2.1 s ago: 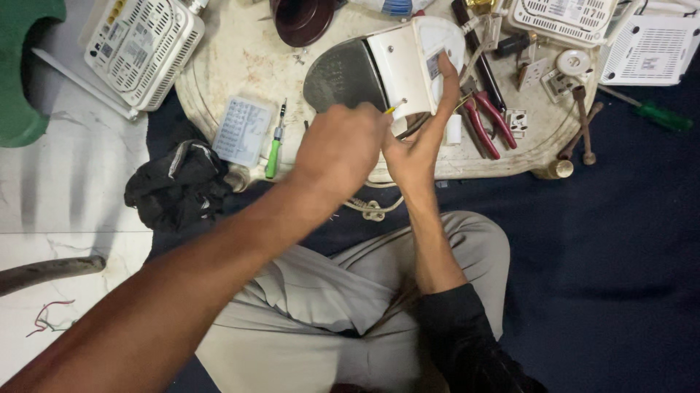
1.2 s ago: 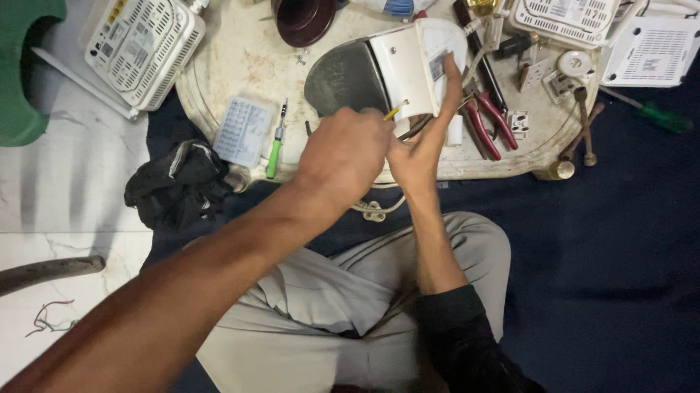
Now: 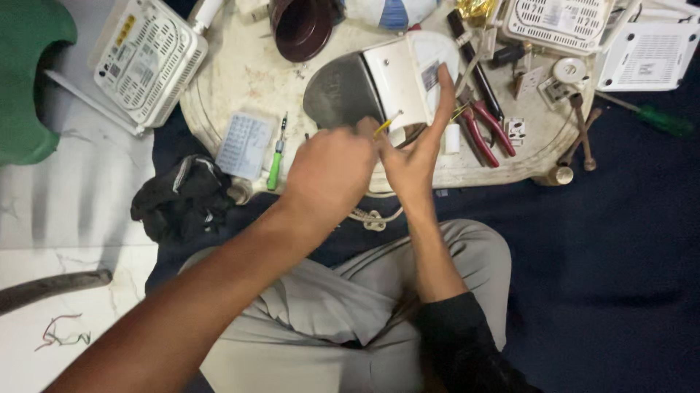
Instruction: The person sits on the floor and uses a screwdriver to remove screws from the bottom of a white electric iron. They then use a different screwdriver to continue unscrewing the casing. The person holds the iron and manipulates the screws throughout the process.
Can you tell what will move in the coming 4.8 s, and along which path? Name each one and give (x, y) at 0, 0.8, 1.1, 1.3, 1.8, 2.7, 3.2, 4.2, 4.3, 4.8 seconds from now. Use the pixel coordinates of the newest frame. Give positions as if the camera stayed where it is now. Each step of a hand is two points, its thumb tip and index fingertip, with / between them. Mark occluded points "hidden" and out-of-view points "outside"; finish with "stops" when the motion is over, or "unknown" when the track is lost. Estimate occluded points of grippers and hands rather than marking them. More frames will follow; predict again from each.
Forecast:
left hand: (379, 142)/(366, 135) (361, 145)/(358, 138) (373, 136)/(372, 162) (377, 126)/(368, 146) (378, 136)/(361, 142) (380, 136)/(372, 159) (375, 146)/(364, 144) (363, 147)/(355, 130) (374, 142)/(363, 133) (374, 145)/(381, 170)

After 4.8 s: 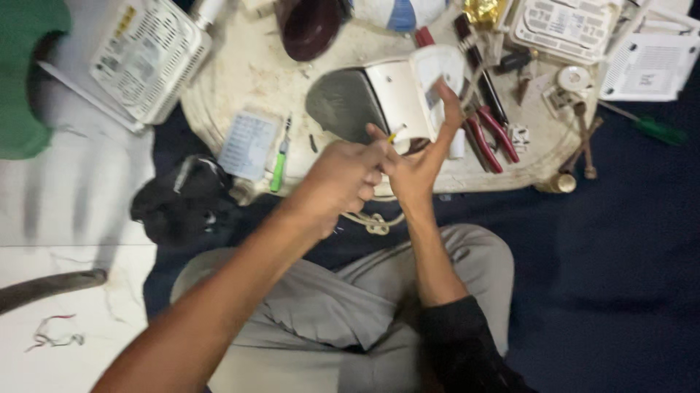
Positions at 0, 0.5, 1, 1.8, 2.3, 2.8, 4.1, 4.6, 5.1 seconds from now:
yellow screwdriver: (390, 140) (393, 146) (390, 146) (385, 142) (381, 150) (391, 139) (389, 143) (394, 141) (393, 148)
left hand: (383, 149)/(389, 175) (375, 170)/(367, 161) (388, 154)/(376, 161) (378, 148)/(380, 161) (376, 158)/(361, 135) (377, 160)/(370, 138) (381, 161)/(382, 166) (369, 166)/(366, 137) (391, 158)/(384, 179)
right hand: (376, 142)/(442, 87) (378, 130)/(448, 96) (370, 134)/(446, 94) (369, 134)/(445, 93) (374, 133)/(450, 94) (374, 133)/(449, 93) (365, 136)/(464, 98) stops

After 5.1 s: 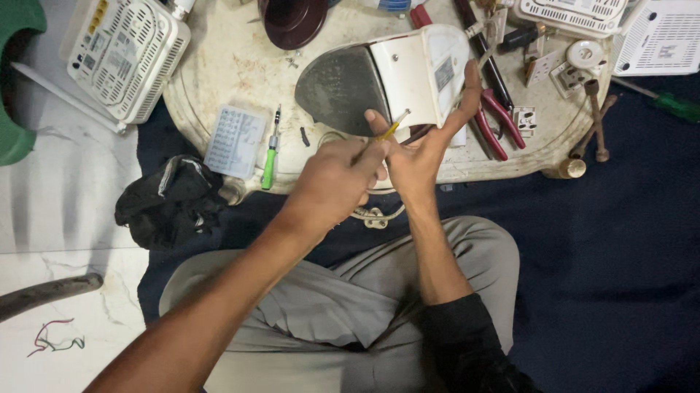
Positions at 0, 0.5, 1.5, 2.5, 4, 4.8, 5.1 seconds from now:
yellow screwdriver: (388, 133) (382, 135) (383, 133) (350, 145) (387, 129) (381, 131) (378, 133)
left hand: (386, 145)/(379, 166) (381, 150)/(372, 129) (377, 146)/(381, 175) (377, 123)/(360, 152) (360, 152)/(355, 123) (370, 131)/(383, 165) (367, 134)/(384, 168)
right hand: (368, 119)/(469, 72) (368, 116)/(466, 72) (363, 120)/(459, 72) (361, 120)/(453, 77) (361, 120)/(460, 74) stops

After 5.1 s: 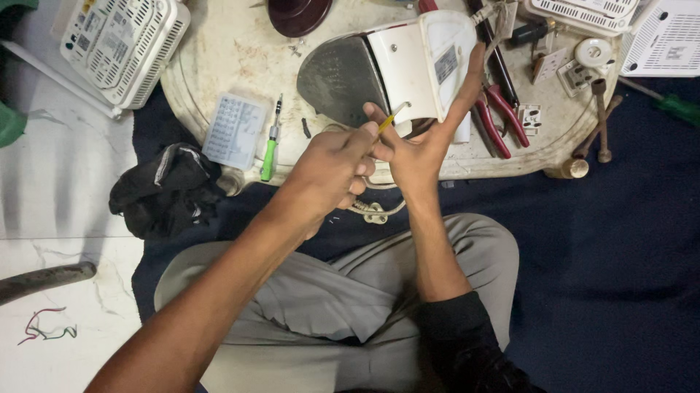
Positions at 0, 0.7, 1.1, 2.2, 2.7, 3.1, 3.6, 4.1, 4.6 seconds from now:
yellow screwdriver: (384, 126) (386, 126) (387, 128) (385, 127) (388, 124) (395, 124) (390, 119) (374, 132) (340, 108)
left hand: (372, 127)/(388, 162) (371, 130)/(389, 163) (375, 134)/(389, 163) (384, 137)/(371, 124) (381, 144)/(372, 123) (394, 122)/(376, 142) (379, 136)/(364, 125) (384, 137)/(366, 121) (350, 108)/(347, 88)
right hand: (365, 113)/(471, 62) (366, 111)/(471, 62) (364, 109)/(471, 62) (370, 112)/(471, 68) (371, 113)/(469, 71) (374, 113)/(478, 73) (377, 113)/(471, 75) (373, 116)/(461, 58) (362, 119)/(437, 36)

